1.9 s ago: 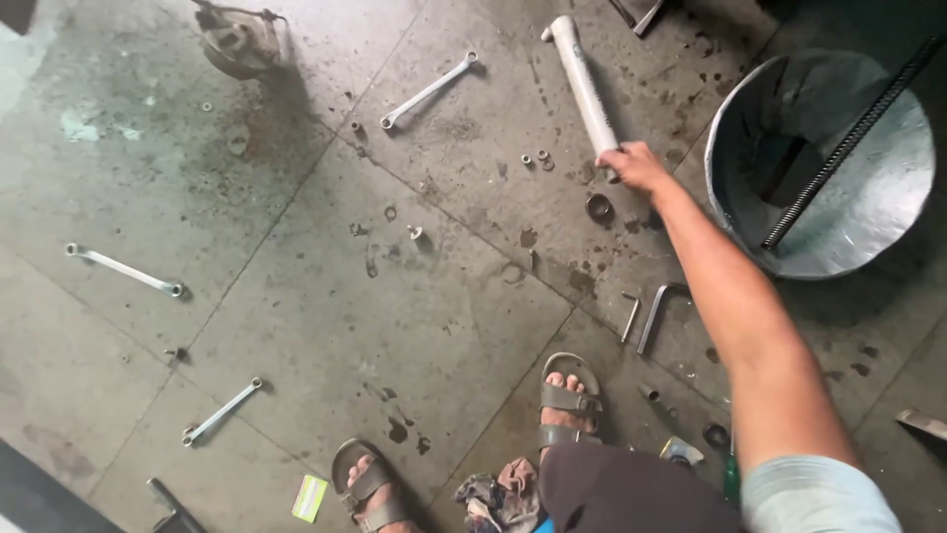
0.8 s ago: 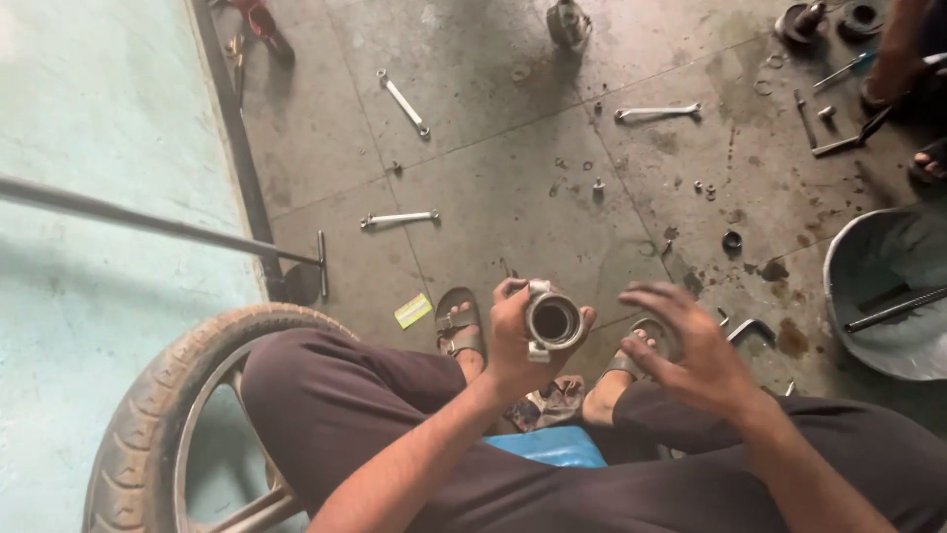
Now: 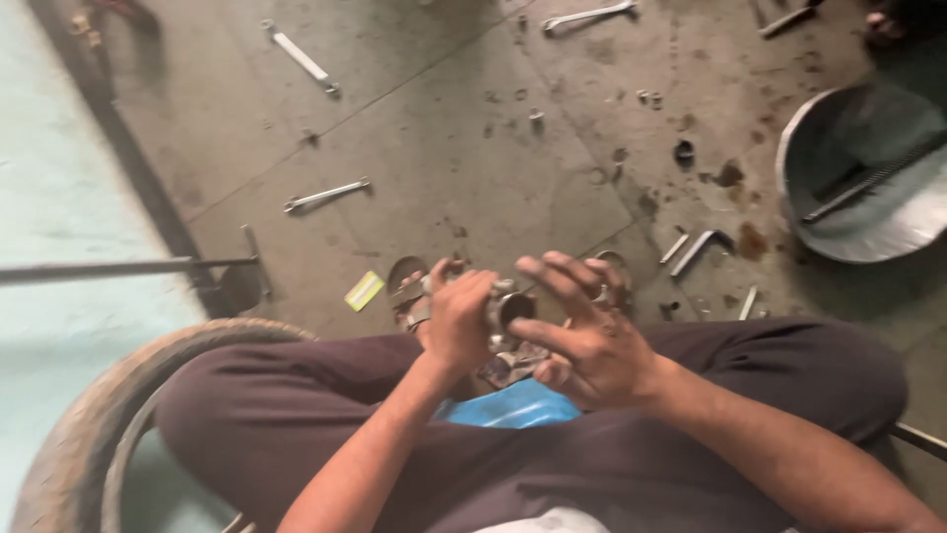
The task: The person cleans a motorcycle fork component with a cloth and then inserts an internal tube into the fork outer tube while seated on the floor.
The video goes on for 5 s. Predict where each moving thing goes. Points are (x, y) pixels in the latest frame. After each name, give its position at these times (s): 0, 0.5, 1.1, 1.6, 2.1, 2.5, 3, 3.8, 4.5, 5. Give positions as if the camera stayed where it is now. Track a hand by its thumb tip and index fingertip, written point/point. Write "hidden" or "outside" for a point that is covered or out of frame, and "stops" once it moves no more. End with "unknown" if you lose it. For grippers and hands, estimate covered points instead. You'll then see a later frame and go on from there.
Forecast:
silver fork outer tube: (506, 311) (486, 273) (512, 277) (504, 283) (497, 291) (511, 289) (513, 278) (532, 278) (551, 303) (508, 271)
dirty cloth rag: (511, 367) (511, 367) (499, 357) (546, 335) (502, 259) (519, 270) (542, 261) (517, 346) (587, 282) (779, 170)
left hand: (514, 315)/(506, 287) (525, 279)/(508, 251) (542, 297)/(520, 240) (528, 299)/(508, 248) (522, 297)/(504, 247) (521, 291)/(496, 227) (528, 296)/(490, 232) (530, 311)/(534, 274) (550, 324)/(557, 284) (525, 292)/(514, 247)
right hand: (540, 358)/(522, 323) (781, 188)/(753, 202) (525, 368)/(525, 357) (585, 337)/(572, 309) (513, 314)/(503, 279) (519, 290)/(510, 267) (570, 246)/(552, 242) (530, 323)/(514, 294) (571, 329)/(574, 318) (828, 198)/(808, 147)

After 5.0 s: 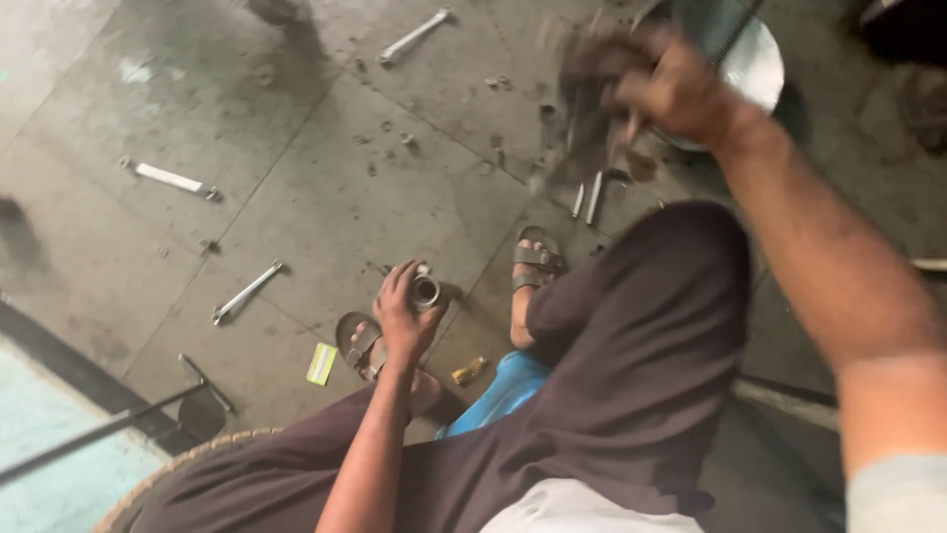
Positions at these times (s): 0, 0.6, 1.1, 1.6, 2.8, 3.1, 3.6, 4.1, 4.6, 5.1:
silver fork outer tube: (423, 290) (432, 283) (442, 271) hidden (440, 330) (434, 328) (415, 317) (424, 303) (415, 297) (406, 291)
dirty cloth rag: (589, 104) (486, 155) (467, 252) hidden (508, 270) (479, 283) (497, 242) (478, 257) (449, 270) (472, 291)
left hand: (446, 301)/(418, 267) (451, 303)/(429, 266) (461, 316)/(456, 297) (462, 324)/(447, 282) (468, 341)/(398, 281) (471, 345)/(399, 279) (440, 313)/(383, 280) (451, 302)/(406, 271) (445, 300)/(428, 268) (438, 298)/(405, 282)
right hand: (623, 111)/(588, 78) (495, 138)/(471, 114) (425, 240)/(415, 256) (427, 256)/(432, 244) (497, 279)/(483, 270) (487, 288)/(466, 279) (493, 238)/(473, 218) (456, 304)/(434, 261) (442, 336)/(419, 295) (481, 256)/(464, 237)

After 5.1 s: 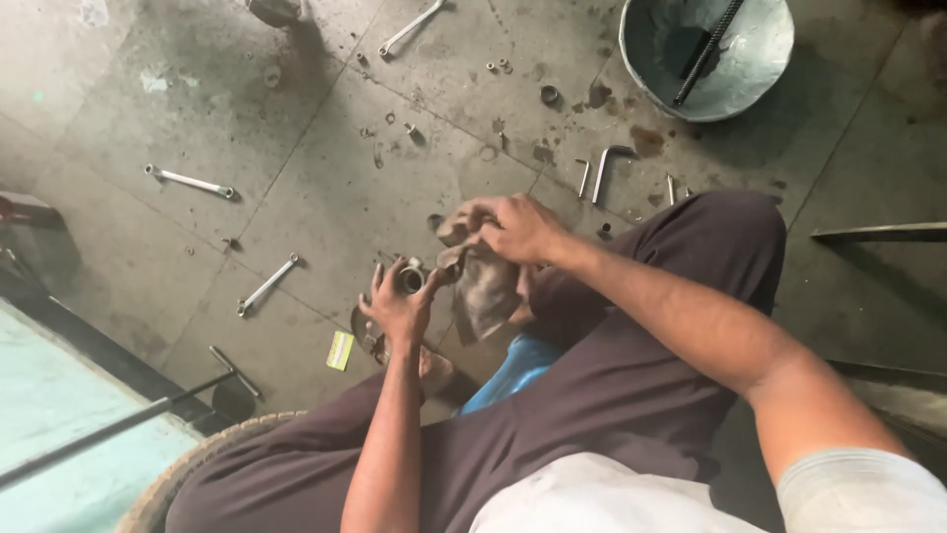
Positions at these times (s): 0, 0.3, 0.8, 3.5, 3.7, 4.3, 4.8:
silver fork outer tube: (410, 278) (401, 283) (390, 282) (419, 290) stops
dirty cloth rag: (479, 278) (479, 254) (479, 254) (479, 254) (472, 278) (486, 273) (493, 279)
left hand: (440, 284)/(408, 269) (435, 276)/(401, 266) (424, 273)/(395, 261) (436, 286)/(396, 261) (435, 289)/(396, 262) (424, 282)/(378, 251) (502, 315)/(470, 255)
right hand: (477, 239)/(460, 220) (649, 116)/(638, 99) (665, 293)/(666, 285) (553, 168)/(534, 146) (490, 282)/(492, 272) (499, 261)/(482, 257) (533, 297)/(500, 288)

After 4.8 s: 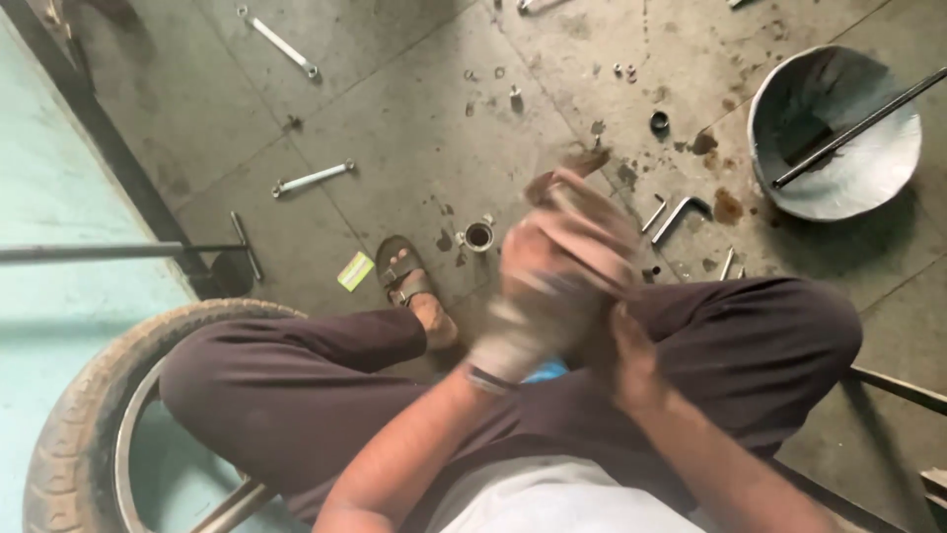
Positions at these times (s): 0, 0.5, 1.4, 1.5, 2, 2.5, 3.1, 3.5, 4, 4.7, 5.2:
dirty cloth rag: (570, 266) (547, 297) (443, 235) (437, 222) (299, 241) (198, 273) (263, 265) (351, 223) (480, 187) (541, 214) (541, 323)
long inner fork tube with T-handle rod: (111, 252) (111, 252) (111, 252) (18, 236) (109, 260) (87, 276) (205, 251) (316, 161) (478, 104) (524, 125) (537, 72)
left hand: (608, 309)/(613, 237) (536, 345)/(519, 308) outside outside outside outside (107, 232)/(104, 241) (244, 151)/(231, 170) (478, 81)/(467, 94) (582, 127)/(544, 133) (567, 47)/(542, 52)
right hand: (629, 303)/(591, 280) (557, 303)/(533, 291) (380, 193)/(368, 197) (356, 190)/(359, 197) (239, 233)/(218, 212) (121, 279)/(75, 249) (194, 266)/(211, 254) (284, 204)/(273, 191) (433, 154)/(434, 148) (503, 174)/(499, 160) (511, 279)/(517, 263)

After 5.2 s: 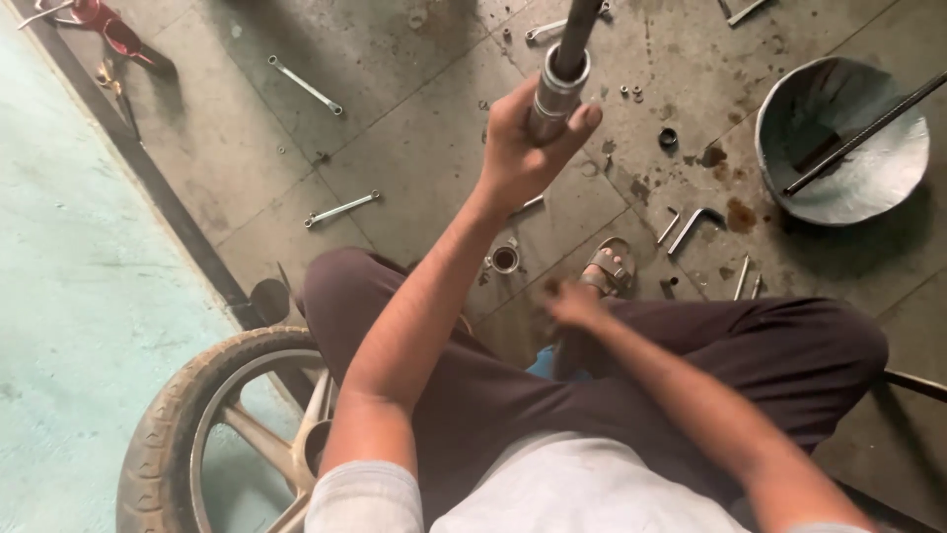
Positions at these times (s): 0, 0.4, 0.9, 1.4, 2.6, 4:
silver fork outer tube: (505, 259) (507, 263) (595, 237) (648, 233) (694, 164) outside
dirty cloth rag: (570, 338) (522, 337) stops
long inner fork tube with T-handle rod: (555, 101) (536, 107) (544, 96) (534, 122) (509, 123) (543, 132)
left hand: (596, 107)/(573, 110) (588, 109)/(558, 127) (584, 114)/(548, 129) (586, 137)/(553, 153) (571, 124)/(541, 143) (589, 141)/(552, 152)
right hand: (538, 297)/(542, 280) (495, 282)/(511, 246) (567, 253)/(571, 253) (668, 217)/(659, 198) (693, 133)/(689, 137) unknown

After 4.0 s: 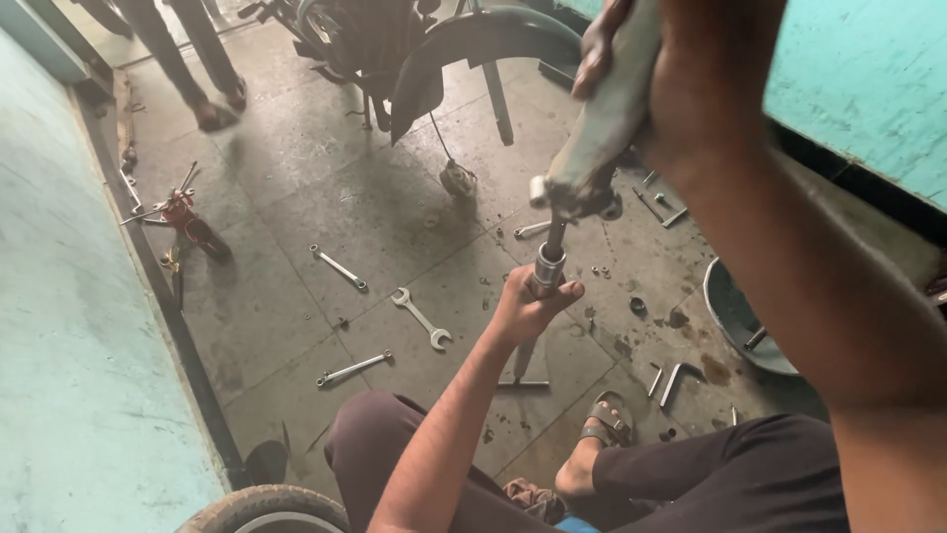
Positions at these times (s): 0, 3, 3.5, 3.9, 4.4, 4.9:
silver fork outer tube: (610, 111) hidden hidden hidden (602, 185) (610, 292)
long inner fork tube with T-handle rod: (542, 289) hidden hidden hidden (675, 236) (637, 352)
small Allen key: (656, 381) (656, 381) (656, 381) (665, 384) (659, 302) (687, 127)
small dark bolt: (592, 325) (592, 325) hidden hidden hidden (650, 215)
right hand: outside/(640, 3) (618, 299)/(625, 294) (577, 333)/(588, 332) (658, 390)/(659, 394) (687, 292)/(682, 296) (703, 133)/(685, 125)

